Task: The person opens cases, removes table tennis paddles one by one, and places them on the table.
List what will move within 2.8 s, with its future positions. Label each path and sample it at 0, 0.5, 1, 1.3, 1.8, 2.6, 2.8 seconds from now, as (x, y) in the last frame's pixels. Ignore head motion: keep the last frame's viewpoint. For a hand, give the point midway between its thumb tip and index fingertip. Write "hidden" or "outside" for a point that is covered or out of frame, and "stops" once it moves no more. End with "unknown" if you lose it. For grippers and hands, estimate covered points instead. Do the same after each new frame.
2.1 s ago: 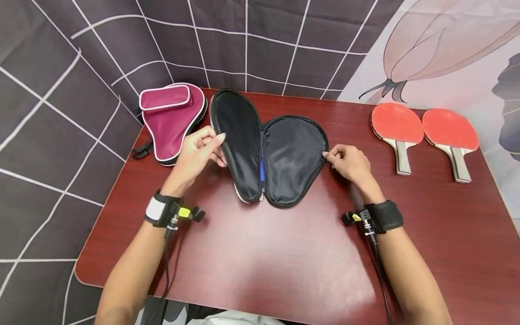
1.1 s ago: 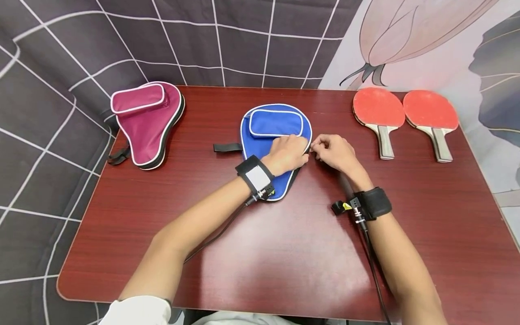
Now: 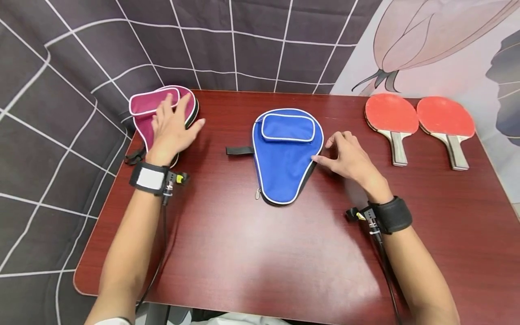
blue paddle case: (286, 153) (286, 153) (282, 153) (267, 147) (224, 132) (166, 121) (163, 121)
magenta paddle case: (162, 123) (165, 123) (163, 126) (158, 143) (143, 193) (150, 236) (156, 236)
left hand: (198, 106) (174, 98) (170, 104) (165, 124) (151, 176) (160, 220) (168, 216)
right hand: (325, 154) (319, 152) (309, 154) (293, 147) (248, 129) (188, 118) (184, 116)

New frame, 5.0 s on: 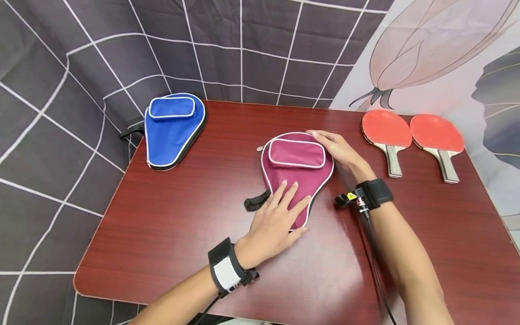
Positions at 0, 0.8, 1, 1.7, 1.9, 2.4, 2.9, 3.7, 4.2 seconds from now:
left hand: (311, 214) (277, 198) (273, 195) (283, 203) (279, 194) (276, 173) (270, 168) (279, 176) (296, 168)
right hand: (314, 134) (347, 157) (348, 163) (328, 147) (335, 153) (343, 180) (341, 176) (325, 170) (339, 184)

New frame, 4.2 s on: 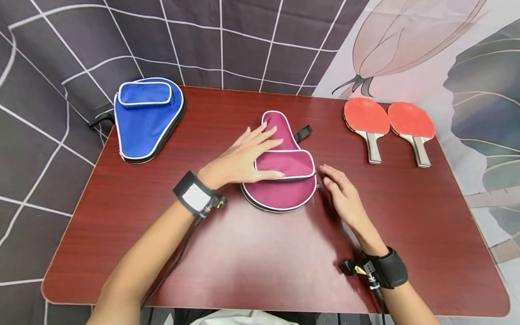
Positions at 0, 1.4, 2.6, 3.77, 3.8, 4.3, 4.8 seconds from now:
magenta paddle case: (279, 166) (283, 156) (286, 157) (282, 157) (282, 157) (279, 159) (274, 160)
left hand: (283, 159) (294, 150) (296, 142) (276, 130) (276, 130) (268, 132) (260, 134)
right hand: (325, 173) (314, 199) (306, 202) stops

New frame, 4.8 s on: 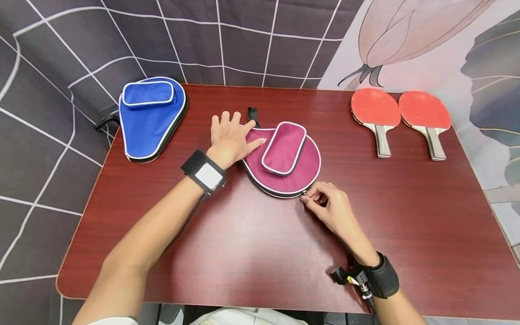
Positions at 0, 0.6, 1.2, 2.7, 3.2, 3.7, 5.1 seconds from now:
left hand: (262, 131) (260, 135) (256, 147) (304, 155) (305, 148) (305, 142) (301, 127)
right hand: (309, 200) (307, 198) (305, 195) (311, 188) (309, 187) (303, 189) (278, 215)

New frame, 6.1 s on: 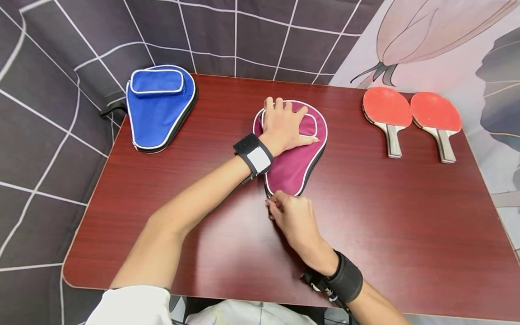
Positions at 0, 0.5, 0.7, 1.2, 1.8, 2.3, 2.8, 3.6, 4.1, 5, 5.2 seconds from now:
magenta paddle case: (290, 147) (289, 146) (289, 147) (292, 149) (292, 150) (293, 150) (293, 149) (280, 154) (263, 152) (259, 154) (259, 154)
left hand: (315, 121) (315, 123) (315, 123) (316, 124) (317, 123) (327, 159) (322, 153) (257, 146) (209, 160) (201, 157) (200, 156)
right hand: (272, 203) (271, 192) (271, 196) (328, 169) (330, 156) stops

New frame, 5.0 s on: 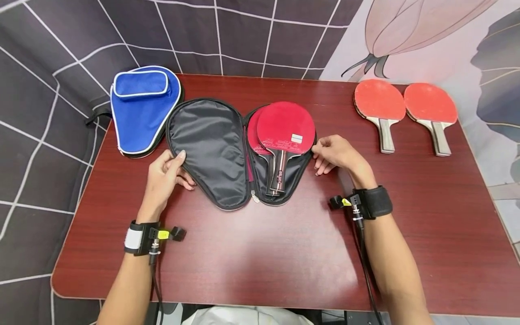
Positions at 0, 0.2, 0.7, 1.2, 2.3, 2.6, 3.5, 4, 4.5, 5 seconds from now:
red paddle with white sticker: (285, 136) (285, 136) (283, 136) (285, 137) (300, 142) (323, 149) (417, 178) (455, 192) (457, 196) (461, 198)
right hand: (318, 153) (318, 153) (303, 125) (280, 146) (306, 159) (330, 169) (426, 205) (463, 216) (468, 219) (472, 218)

